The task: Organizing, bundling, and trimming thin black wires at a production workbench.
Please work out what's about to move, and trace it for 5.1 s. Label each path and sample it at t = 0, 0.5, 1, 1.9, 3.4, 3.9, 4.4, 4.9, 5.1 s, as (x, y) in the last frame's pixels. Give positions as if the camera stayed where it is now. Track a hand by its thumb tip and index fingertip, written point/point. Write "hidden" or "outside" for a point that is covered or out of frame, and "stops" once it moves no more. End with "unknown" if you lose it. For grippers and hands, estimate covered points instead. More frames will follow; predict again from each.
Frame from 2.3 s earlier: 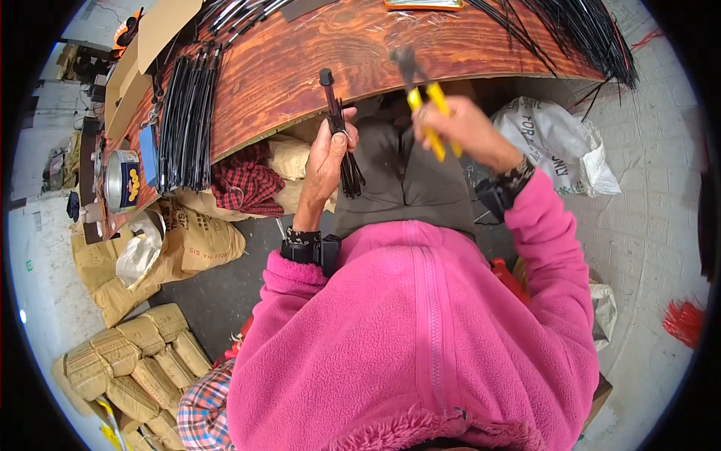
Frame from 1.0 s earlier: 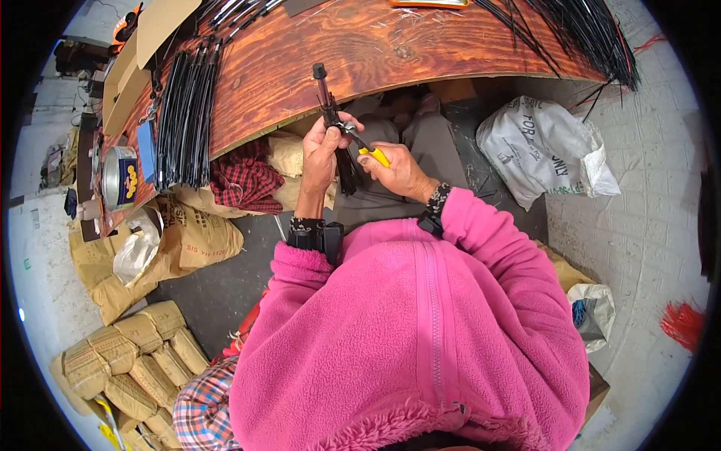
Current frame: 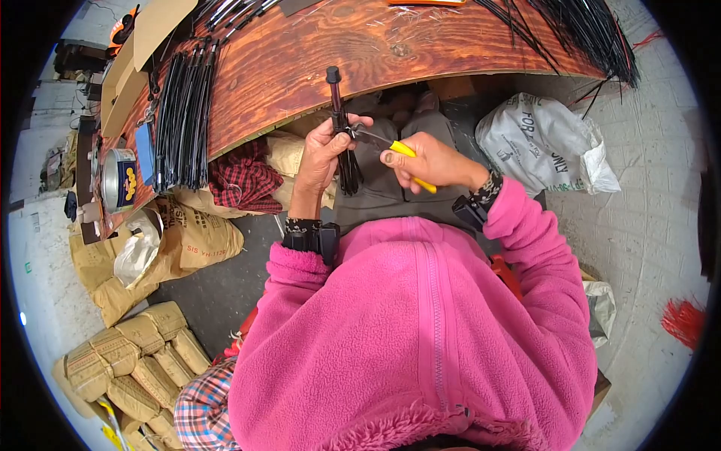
yellow-handled cutting pliers: (394, 151) (394, 158) (392, 161) (406, 152) (447, 40) (453, 41) stops
folded black umbrella frame: (342, 131) (342, 129) (340, 132) (354, 132) (225, 92) (208, 109) hidden hidden hidden
bunch of thin black wire ribs: (520, 27) (520, 27) (520, 27) (520, 27) (520, 27) (520, 27) (516, 17) (499, 9) outside
left hand: (347, 135)/(355, 117) (343, 134)/(353, 116) (340, 134)/(350, 114) (356, 134)/(370, 117) (203, 106)/(212, 73) (171, 121)/(189, 102) (298, 70)/(313, 45) (368, 77)/(367, 52) (371, 72)/(370, 50)
right hand: (386, 161)/(405, 176) (403, 169)/(406, 185) (399, 168)/(387, 192) (416, 135)/(425, 189) (467, 53)/(470, 31) (469, 56)/(471, 34) (487, 26)/(498, 9) (501, 21)/outside (510, 16)/(519, 3)

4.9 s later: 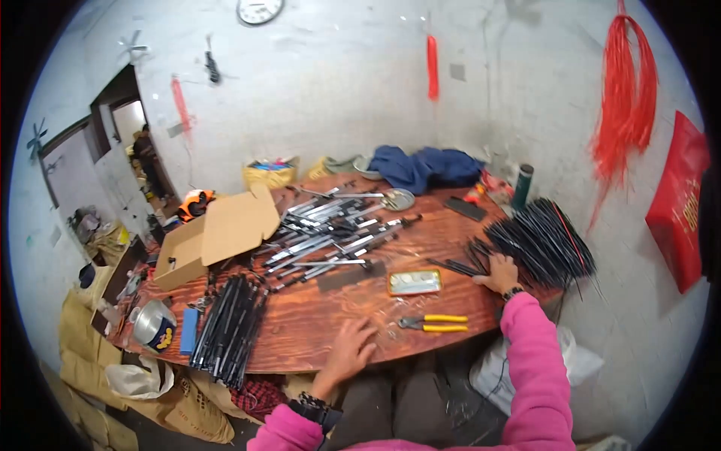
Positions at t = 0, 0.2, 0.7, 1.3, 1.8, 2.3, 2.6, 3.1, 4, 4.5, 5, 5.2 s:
bunch of thin black wire ribs: (473, 271) (479, 253) (479, 256) (484, 255) (501, 233) (469, 262) (468, 266) (495, 229) (485, 244) (375, 385) (351, 363) (358, 360)
left hand: (372, 346)/(373, 328) (374, 343)/(375, 327) (373, 338)/(375, 325) (370, 340)/(374, 327) (370, 338)/(374, 325) (369, 339)/(374, 326) (370, 337)/(373, 325) (371, 337)/(374, 325) (369, 344)/(374, 336) (375, 376)/(386, 369) (355, 352)/(355, 343) (359, 347)/(360, 342)
right hand: (475, 280)/(492, 253) (483, 271)/(490, 255) (488, 266)/(493, 254) (478, 258)/(486, 252) (495, 238)/(500, 237) (471, 267)/(477, 261) (473, 273)/(480, 267) (486, 233)/(489, 235) (475, 257)/(470, 258) (382, 398)/(379, 410) (396, 403)/(388, 414) (394, 410)/(391, 423)

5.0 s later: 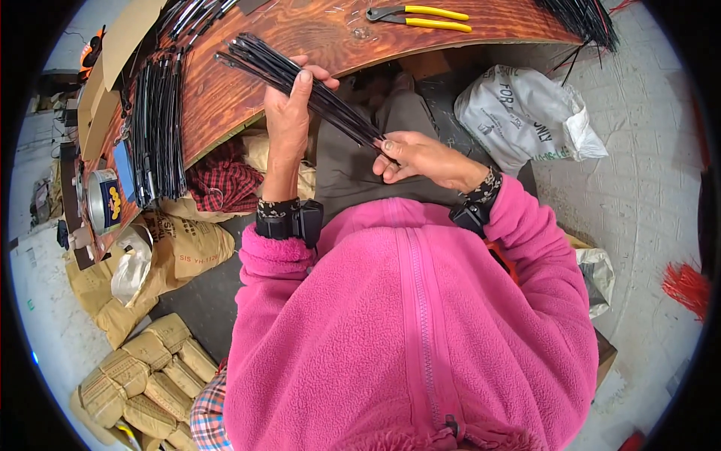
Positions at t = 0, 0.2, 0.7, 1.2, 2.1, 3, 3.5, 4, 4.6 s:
bunch of thin black wire ribs: (306, 90) (316, 84) (339, 85) (336, 72) (341, 66) (341, 68) (336, 62) (334, 77) (334, 75)
left hand: (307, 70)/(307, 61) (311, 61)/(314, 59) (332, 131)/(342, 150) (336, 119)/(352, 132) unknown
right hand: (383, 139)/(375, 158) (383, 151)/(381, 172) (394, 130)/(398, 153) (401, 117)/(404, 142) (405, 123)/(410, 147) (404, 126)/(410, 150) (384, 112)/(387, 136) (371, 138)/(379, 154) (458, 297)/(447, 298)

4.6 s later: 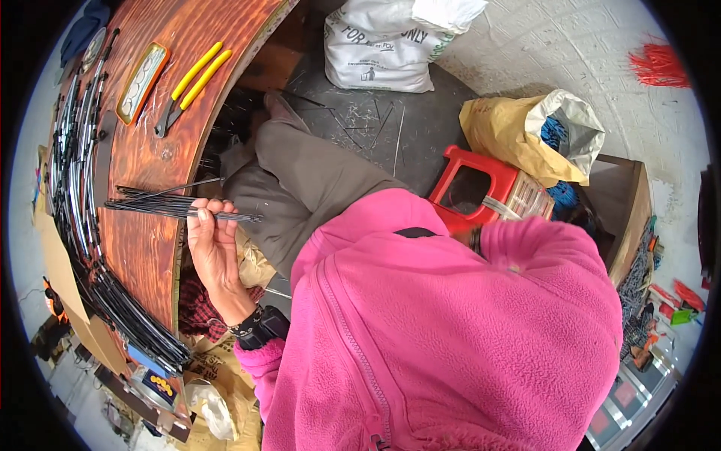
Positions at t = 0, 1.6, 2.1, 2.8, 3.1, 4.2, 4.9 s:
bunch of thin black wire ribs: (180, 205) (175, 209) (172, 208) (172, 206) (170, 209) (163, 197) (133, 194)
left hand: (199, 211)/(203, 200) (192, 212)/(196, 201) (190, 212)/(194, 200) (190, 210)/(193, 198) (190, 212)/(193, 200) (199, 223)/(205, 208) (180, 245)/(196, 222)
right hand: (461, 229)/(453, 238) (459, 265)/(463, 280) (463, 273)/(468, 285) (461, 279)/(465, 286) (460, 281)/(463, 285) (325, 149)/(321, 154) (155, 223)/(159, 217)

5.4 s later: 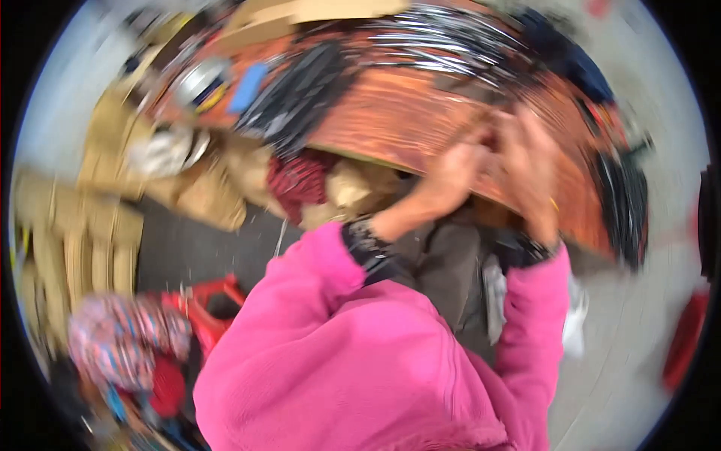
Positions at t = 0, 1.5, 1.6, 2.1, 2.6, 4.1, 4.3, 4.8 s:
bunch of thin black wire ribs: hidden (467, 116) (466, 115) (466, 114) (434, 102) (453, 170) (458, 163) (441, 170)
left hand: (483, 149)/(493, 134) (462, 112)/(468, 112) (462, 109)/(468, 109) (468, 104)/(467, 107) (418, 72)/(421, 74) (452, 182)/(447, 187) (451, 186)/(444, 192) (427, 207)/(421, 214)
right hand: (505, 121)/(499, 120) (495, 179)/(486, 191) (495, 178)/(485, 190) (499, 170)/(485, 176) (546, 167)/(533, 165) (489, 219)/(481, 219) (510, 220)/(506, 215) (534, 227)/(527, 215)

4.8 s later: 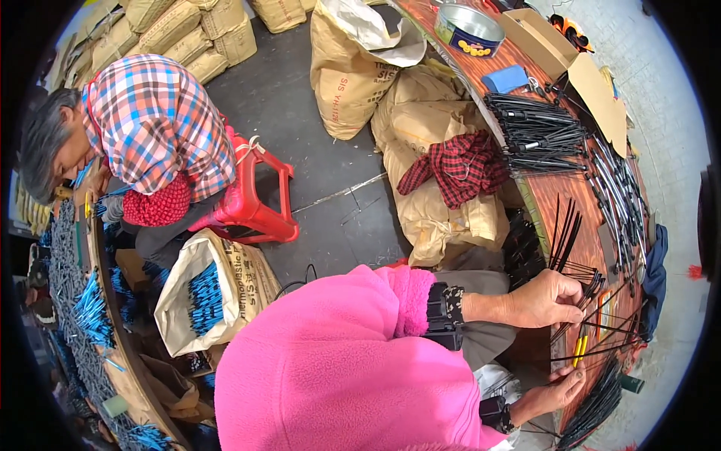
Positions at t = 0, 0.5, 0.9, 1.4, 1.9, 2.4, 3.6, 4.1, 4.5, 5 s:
bunch of thin black wire ribs: (584, 295) (584, 310) (585, 312) (584, 316) (580, 315) (577, 326) (562, 325) (564, 323) (562, 326) (560, 333)
left hand: (580, 317)/(570, 316) (579, 332)/(569, 332) (579, 336)/(569, 335) (579, 339)/(569, 338) (578, 335)/(569, 334) (576, 343)/(569, 343) (570, 330)/(567, 330) stops
right hand: (581, 370)/(580, 360) (572, 375)/(569, 365) (570, 376)/(565, 368) (566, 379)/(561, 370) (560, 376)/(554, 369) (554, 381)/(547, 375) (541, 369)/(538, 363) (540, 376)/(537, 370) (535, 371)/(536, 367) (534, 373)/(532, 366)

